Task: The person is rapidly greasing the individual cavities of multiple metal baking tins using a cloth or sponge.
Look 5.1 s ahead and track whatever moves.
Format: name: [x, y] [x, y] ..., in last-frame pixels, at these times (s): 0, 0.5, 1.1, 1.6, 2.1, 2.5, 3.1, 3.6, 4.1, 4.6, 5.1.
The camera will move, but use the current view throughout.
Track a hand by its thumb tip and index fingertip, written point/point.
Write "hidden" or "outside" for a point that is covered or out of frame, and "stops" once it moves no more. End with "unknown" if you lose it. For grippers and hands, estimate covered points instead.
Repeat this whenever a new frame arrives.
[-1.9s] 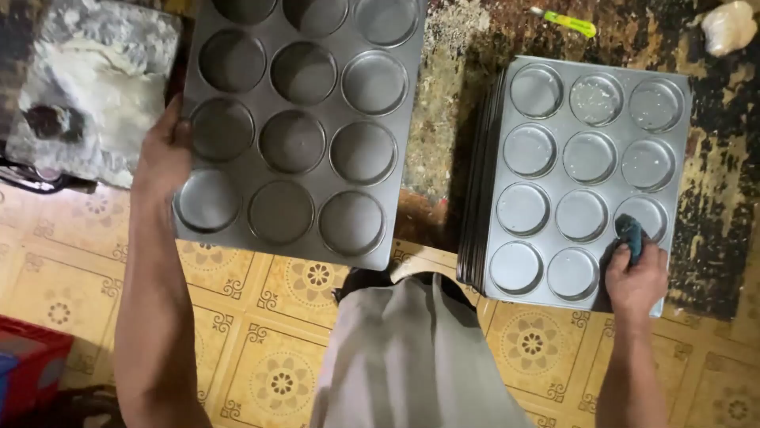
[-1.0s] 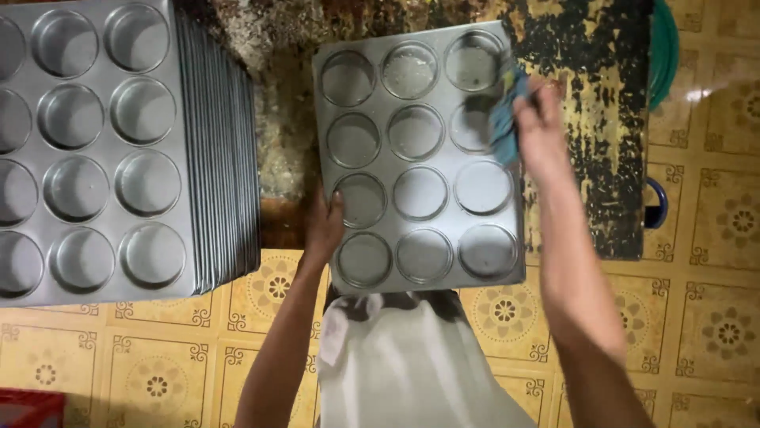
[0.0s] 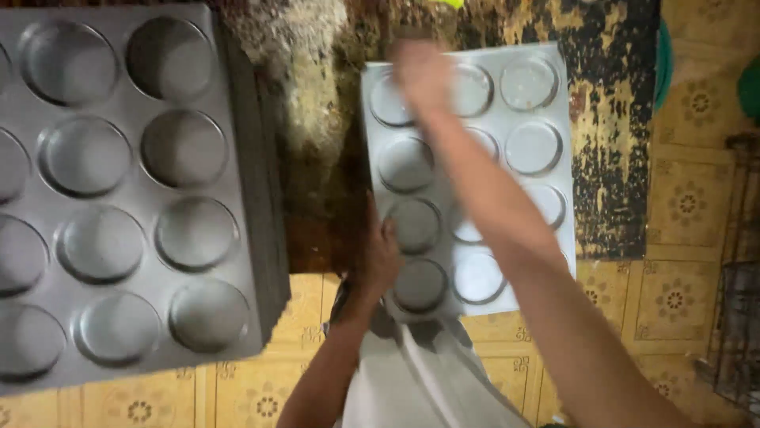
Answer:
blue greasing cloth: [410, 48] [554, 146] [559, 169] [560, 230] [528, 283] [590, 141] [604, 219] [610, 212] [643, 169] [511, 82] [550, 113]
twelve-cup metal baking tin: [93, 199] [93, 199] [93, 199] [93, 199] [93, 199] [93, 199] [458, 154] [399, 133] hidden hidden hidden
twelve-cup metal baking tin: [473, 183] [482, 193] [488, 202] [474, 201] [480, 213] [516, 212] outside outside hidden hidden hidden
twelve-cup metal baking tin: hidden hidden hidden hidden hidden hidden [759, 279] [759, 279] [469, 194] [464, 191] [470, 189]
left hand: [390, 224]/[370, 196] [410, 232]/[391, 207] [406, 235]/[393, 209] [389, 236]/[375, 207] [393, 245]/[374, 211] [423, 246]/[405, 229] outside [698, 255]/[691, 195] [400, 245]/[379, 220] [388, 242]/[368, 216] [399, 243]/[376, 219]
right hand: [428, 66]/[425, 70] [526, 162]/[542, 164] [533, 186]/[546, 189] [544, 244]/[552, 250] [517, 301]/[528, 300] [590, 147]/[598, 146] [600, 233]/[604, 228] [612, 225]/[607, 223] [661, 154]/[649, 148] [518, 90]/[523, 84] [539, 113]/[549, 120]

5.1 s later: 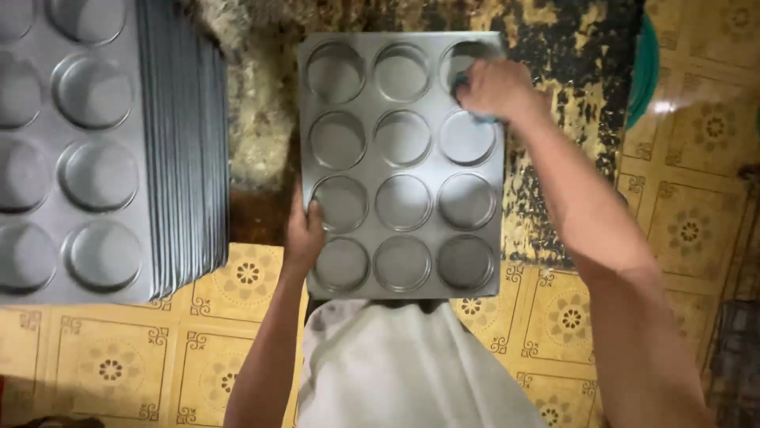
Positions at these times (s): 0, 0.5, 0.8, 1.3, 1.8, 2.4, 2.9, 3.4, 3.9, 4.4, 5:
blue greasing cloth: [468, 93] [380, 63] [350, 72] [376, 75] [297, 140] [379, 126] [426, 152] [447, 143] [443, 207] [364, 203] [378, 235]
twelve-cup metal baking tin: [403, 169] [391, 175] [387, 172] [399, 182] [397, 178] [394, 169] [400, 168] [403, 178] [388, 177] [393, 170] [394, 176]
left hand: [313, 209]/[298, 185] [293, 209]/[278, 179] [282, 205]/[269, 176] [298, 208]/[284, 181] [295, 206]/[282, 178] [295, 207]/[282, 179] [313, 210]/[299, 187] [317, 211]/[302, 185] [293, 206]/[283, 182] [295, 205]/[282, 181] [299, 212]/[289, 191]
right hand: [455, 92]/[469, 101] [385, 74]/[394, 82] [342, 84]/[352, 86] [324, 68]/[325, 69] [298, 153]/[302, 143] [377, 135]/[388, 139] [421, 163]/[425, 155] [452, 148]/[459, 152] [435, 218]/[447, 224] [357, 212]/[367, 214] [364, 238]/[373, 233]

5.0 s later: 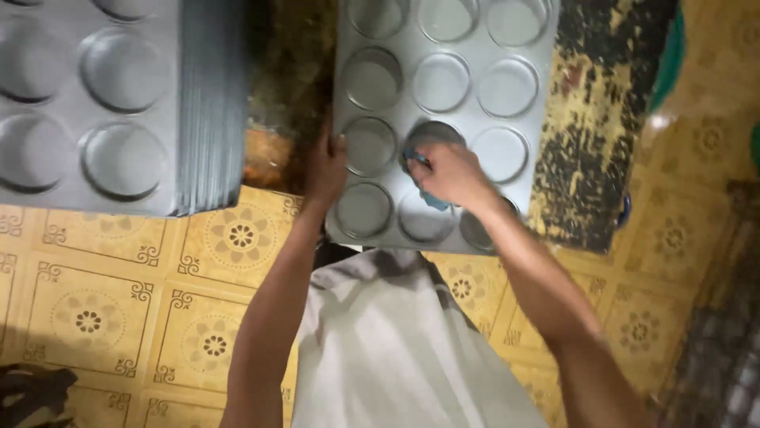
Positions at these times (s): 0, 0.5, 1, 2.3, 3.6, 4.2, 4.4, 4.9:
blue greasing cloth: [423, 166] [334, 131] [337, 164] [390, 199] [506, 206] [555, 209] [527, 198] [504, 185]
twelve-cup metal baking tin: [437, 115] [425, 114] [427, 112] [428, 110] [437, 115] [475, 101] [460, 83] [488, 21]
left hand: [342, 135]/[332, 114] [311, 127]/[315, 103] [319, 129]/[317, 104] [324, 116]/[313, 90] [357, 127]/[346, 102] [390, 110]/[361, 60] [402, 66]/outside [377, 155]/[422, 101]
right hand: [409, 167]/[416, 165] [339, 139]/[346, 141] [332, 181]/[342, 179] [391, 203]/[394, 216] [506, 231]/[502, 212] [562, 196]/[551, 200] [534, 207]/[529, 194] [504, 196]/[509, 193]

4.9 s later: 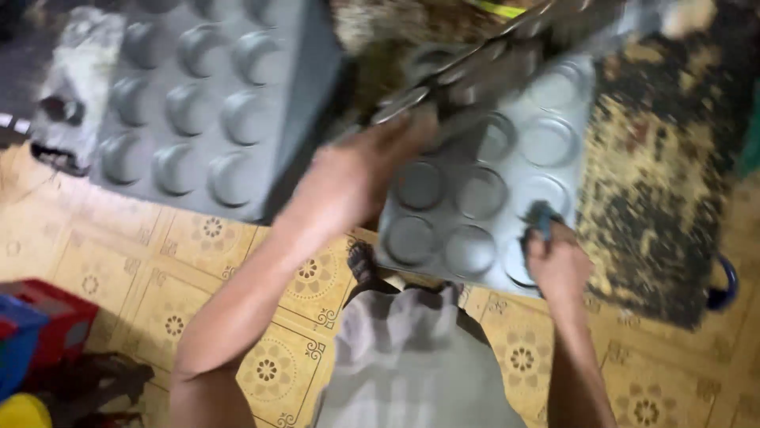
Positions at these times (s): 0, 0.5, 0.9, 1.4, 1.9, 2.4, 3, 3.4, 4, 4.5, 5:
blue greasing cloth: [540, 222] [508, 220] [503, 221] [536, 148] [542, 58] [487, 50] [494, 74] [443, 87] [412, 140] [485, 197] [600, 279]
twelve-cup metal baking tin: [499, 71] [162, 70] [188, 73] [202, 73] stops
twelve-cup metal baking tin: [487, 166] [487, 166] [487, 166] [487, 166] [480, 165] [479, 156] [481, 165] [483, 157] [479, 159] [476, 155] [481, 162]
left hand: [398, 163]/[430, 121] [55, 84]/[57, 65] [78, 79]/[81, 61] [377, 149]/[366, 115] [400, 142]/[390, 121] [392, 136]/[382, 115] [405, 152]/[394, 132] [416, 147]/[402, 124] [385, 145]/[391, 128] [384, 159]/[378, 134] [419, 176]/[408, 163]
right hand: [539, 232]/[547, 231] [510, 221]/[523, 218] [509, 216]/[521, 220] [552, 132]/[572, 128] [538, 64]/[553, 60] [483, 59]/[484, 52] [495, 90]/[495, 85] [440, 105]/[442, 109] [423, 157]/[428, 159] [476, 219]/[478, 223] [585, 277]/[591, 286]

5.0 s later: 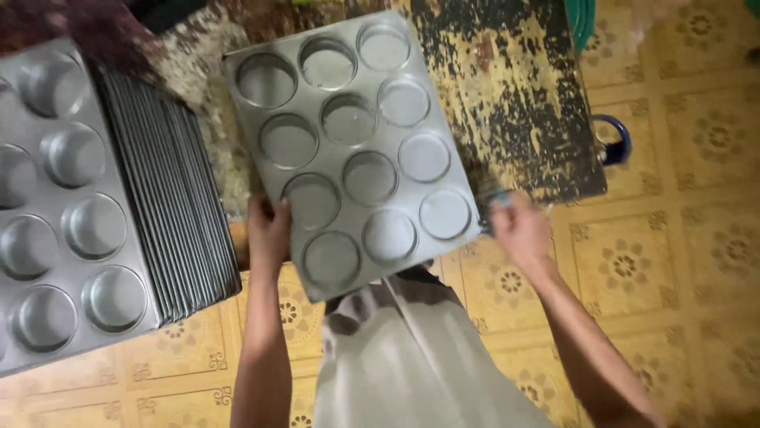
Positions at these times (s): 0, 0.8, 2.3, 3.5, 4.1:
blue greasing cloth: [496, 204] [498, 172] [345, 52] [234, 77] [249, 135]
twelve-cup metal baking tin: [359, 149] [293, 45] [40, 222] stops
twelve-cup metal baking tin: hidden [417, 145] [339, 146] [310, 152] [329, 144]
left hand: [290, 201]/[276, 193] [312, 147]/[309, 70] [262, 199]/[249, 183] [237, 206]/[218, 185] [257, 204]/[244, 186]
right hand: [483, 209]/[494, 214] [497, 182]/[503, 184] [348, 54]/[356, 58] [243, 80]/[247, 77] [260, 144]/[268, 140]

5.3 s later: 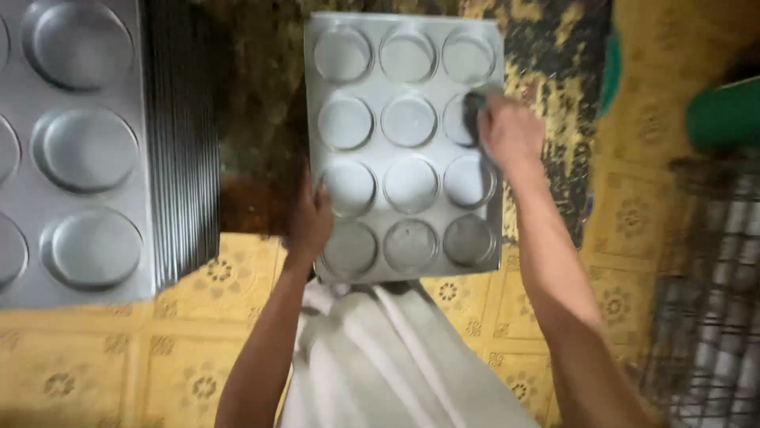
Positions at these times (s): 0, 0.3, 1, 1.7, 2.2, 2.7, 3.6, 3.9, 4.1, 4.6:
blue greasing cloth: [476, 112] [473, 113] [469, 186] [388, 186] [314, 182] [355, 265] [404, 256] [453, 256] [453, 245] [494, 203]
twelve-cup metal baking tin: [408, 152] [414, 157] [420, 159] [374, 160] [381, 158] [405, 167] [391, 158] [401, 158] [410, 158] [508, 147]
left hand: [323, 190]/[308, 168] [333, 189]/[313, 167] [335, 190]/[318, 165] [282, 185]/[279, 159] [285, 190]/[285, 166] [323, 195]/[306, 175] [304, 189]/[292, 179] [313, 189]/[299, 189] [320, 193]/[307, 195] [400, 277]/[423, 187]
right hand: [469, 124]/[477, 119] [469, 129]/[474, 130] [459, 191]/[468, 194] [379, 205]/[388, 204] [309, 198]/[315, 192] [349, 273]/[351, 271] [403, 272]/[410, 273] [451, 263]/[460, 264] [447, 261]/[454, 261] [495, 204]/[502, 213]

